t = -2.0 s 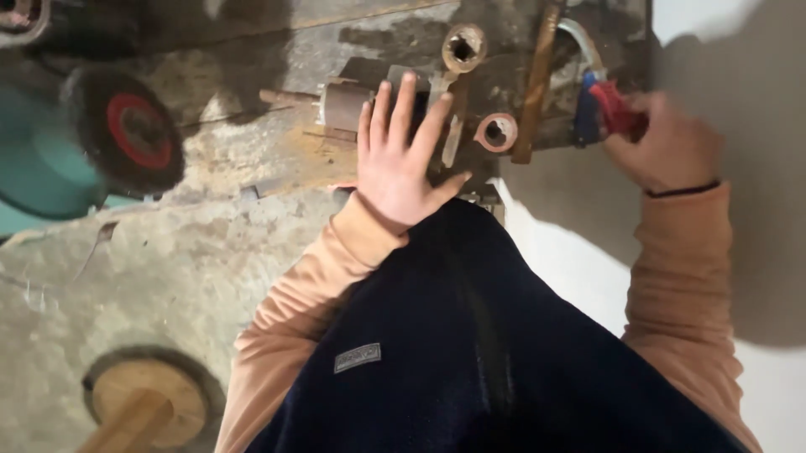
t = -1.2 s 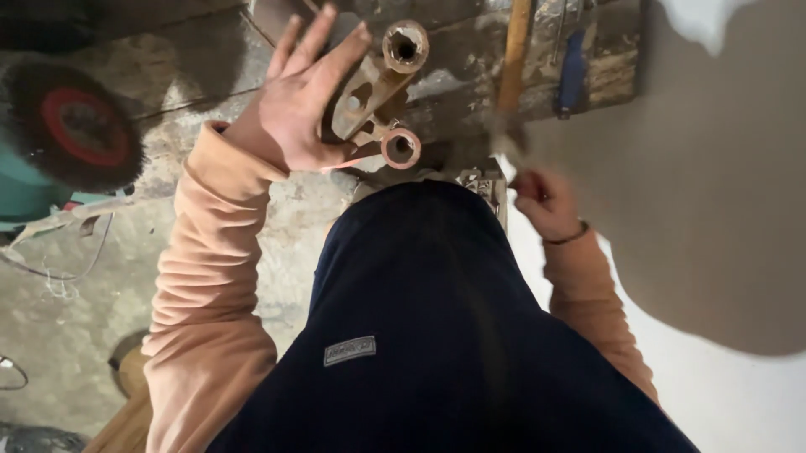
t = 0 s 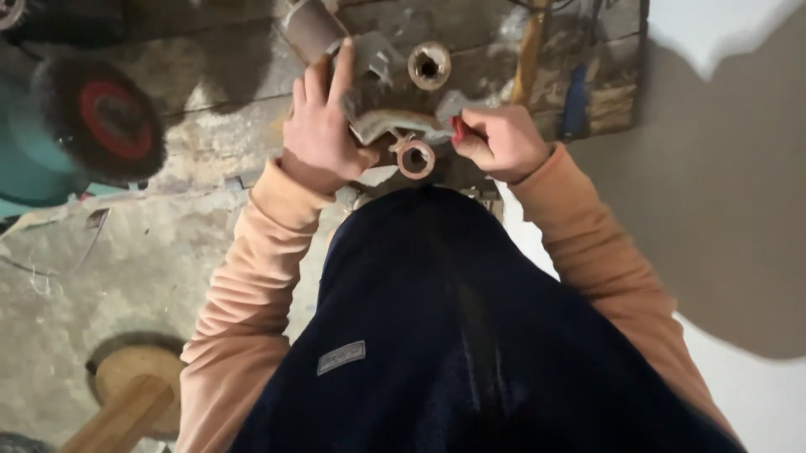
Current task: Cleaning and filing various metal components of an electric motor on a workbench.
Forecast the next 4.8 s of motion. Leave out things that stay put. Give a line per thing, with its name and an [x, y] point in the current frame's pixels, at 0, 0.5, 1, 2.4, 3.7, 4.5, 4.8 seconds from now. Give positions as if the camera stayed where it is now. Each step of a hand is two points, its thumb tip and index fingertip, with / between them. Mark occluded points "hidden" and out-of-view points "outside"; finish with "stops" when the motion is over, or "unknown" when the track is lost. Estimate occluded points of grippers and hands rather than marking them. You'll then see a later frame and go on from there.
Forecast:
wire brush with red handle: [422, 121] [457, 121] [467, 117] [467, 112] [443, 120] [399, 131] [408, 142]
left hand: [378, 142]/[346, 31] [386, 135]/[350, 33] [383, 133]/[348, 33] [384, 134]/[367, 37] [378, 110]/[305, 53] [376, 104]/[324, 54] [371, 105]/[324, 58]
right hand: [465, 140]/[477, 133] [493, 138]/[493, 130] [501, 133]/[503, 128] [479, 132]/[476, 134] [464, 138]/[464, 133] [423, 152]/[428, 143] [425, 169]/[434, 162]

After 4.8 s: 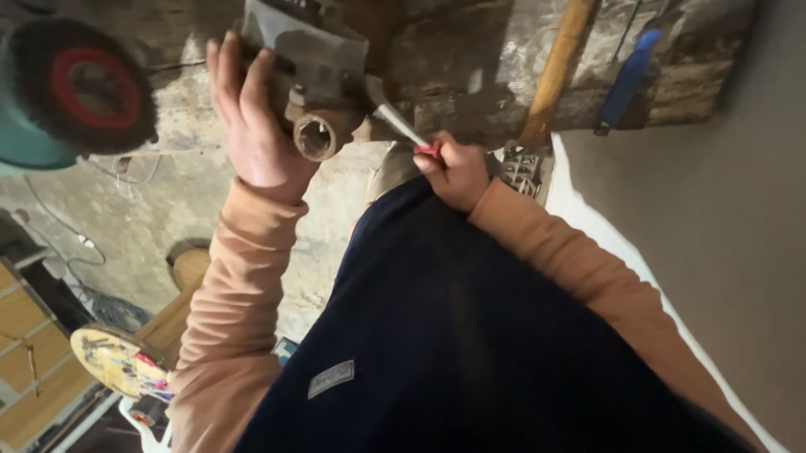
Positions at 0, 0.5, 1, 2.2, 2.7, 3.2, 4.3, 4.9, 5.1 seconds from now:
wire brush with red handle: [403, 126] [374, 166] [357, 159] [370, 158] [370, 151] [374, 137] [356, 166] [366, 145] [355, 170]
metal pump housing with motor rotor and shaft: [309, 57] [304, 97] [303, 125] [311, 131] [307, 128] [304, 131] [290, 109] [297, 127] [292, 120]
left hand: [337, 100]/[266, 53] [299, 133]/[227, 87] [294, 150]/[235, 94] [299, 152]/[263, 108] [294, 149]/[259, 109] [297, 152]/[260, 110] [284, 139]/[259, 109] [289, 142]/[260, 110] [294, 148]/[255, 115]
right hand: [420, 159]/[431, 151] [390, 187]/[399, 171] [370, 180]/[379, 168] [374, 175]/[382, 165] [377, 173]/[389, 165] [346, 171]/[348, 162] [335, 194]/[334, 190] [343, 165]/[340, 167] [340, 188]/[342, 186]

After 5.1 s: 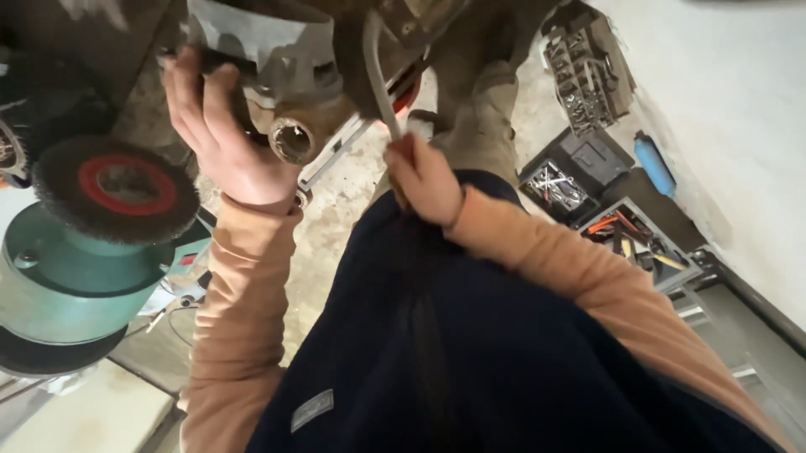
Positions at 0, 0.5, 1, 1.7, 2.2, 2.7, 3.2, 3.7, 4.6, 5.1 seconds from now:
wire brush with red handle: [387, 111] [389, 99] [384, 78] [400, 66] outside [363, 4] outside outside outside outside
metal pump housing with motor rotor and shaft: [267, 53] [266, 46] [270, 44] [271, 57] [246, 53] [261, 62] [230, 53] [180, 8] [193, 15] outside
left hand: [295, 94]/[226, 67] [281, 90]/[221, 62] [288, 102]/[224, 66] [285, 102]/[225, 73] [277, 121]/[225, 84] [298, 136]/[249, 110] [258, 122]/[235, 99] [216, 83]/[200, 52] [220, 88]/[201, 55] [223, 56]/[198, 23]
right hand: [384, 140]/[386, 140] [392, 133]/[395, 117] [390, 122]/[394, 110] [416, 95]/[418, 81] [401, 30]/[418, 17] [396, 30]/[418, 21] [411, 19]/[427, 19] outside outside outside

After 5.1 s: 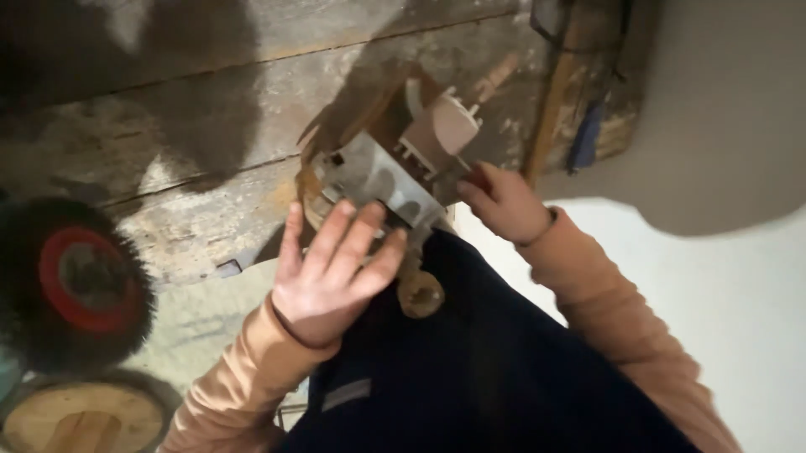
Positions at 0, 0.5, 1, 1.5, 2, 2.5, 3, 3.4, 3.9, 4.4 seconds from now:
wire brush with red handle: [458, 164] [536, 186] [493, 147] [507, 187] [490, 132] [507, 184] [510, 238] [490, 224] [432, 188] [417, 220]
metal pump housing with motor rotor and shaft: [384, 182] [405, 200] [406, 211] [406, 208] [405, 207] [406, 206] [421, 216] [417, 235] [412, 249] [422, 258]
left hand: [391, 248]/[403, 233] [388, 262]/[393, 224] [377, 273]/[393, 233] [379, 272]/[397, 231] [375, 267]/[399, 231] [379, 264]/[399, 229] [389, 260]/[404, 236] [392, 267]/[397, 250] [403, 282]/[407, 260] [430, 298]/[413, 265]
right hand: [478, 208]/[486, 204] [555, 226]/[541, 221] [517, 178]/[508, 182] [524, 206]/[513, 207] [503, 159]/[508, 158] [522, 194]/[515, 188] [521, 272]/[512, 268] [488, 254]/[482, 234] [428, 231]/[432, 216] [422, 245]/[437, 226]

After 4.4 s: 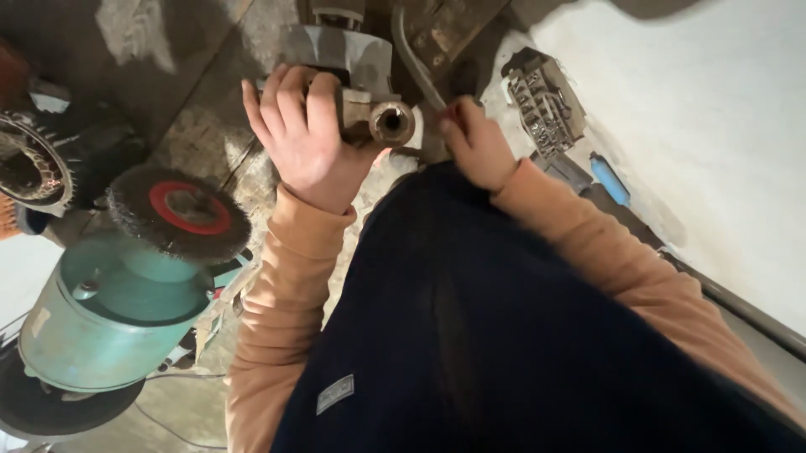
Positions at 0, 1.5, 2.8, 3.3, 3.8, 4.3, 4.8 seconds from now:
wire brush with red handle: [426, 86] outside outside outside outside outside outside
metal pump housing with motor rotor and shaft: [343, 63] [325, 51] [268, 61] [280, 30] [276, 18] stops
left hand: [402, 114]/[329, 70] [379, 130]/[273, 137] [260, 117]/[191, 95] [288, 29]/[230, 12] [282, 29]/[222, 10] stops
right hand: [443, 107]/[453, 81] outside [455, 3]/outside outside outside outside outside

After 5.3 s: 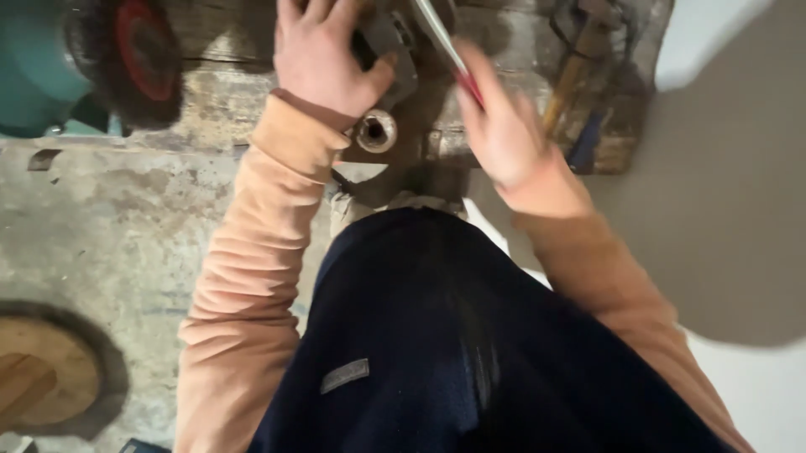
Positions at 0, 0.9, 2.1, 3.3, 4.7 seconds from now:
wire brush with red handle: [447, 48] [452, 101] [429, 25] [448, 79] [424, 31]
right hand: [463, 102]/[462, 55] [465, 125]/[466, 80] [445, 91]/[448, 40] [462, 124]/[460, 77] [451, 102]/[453, 56]

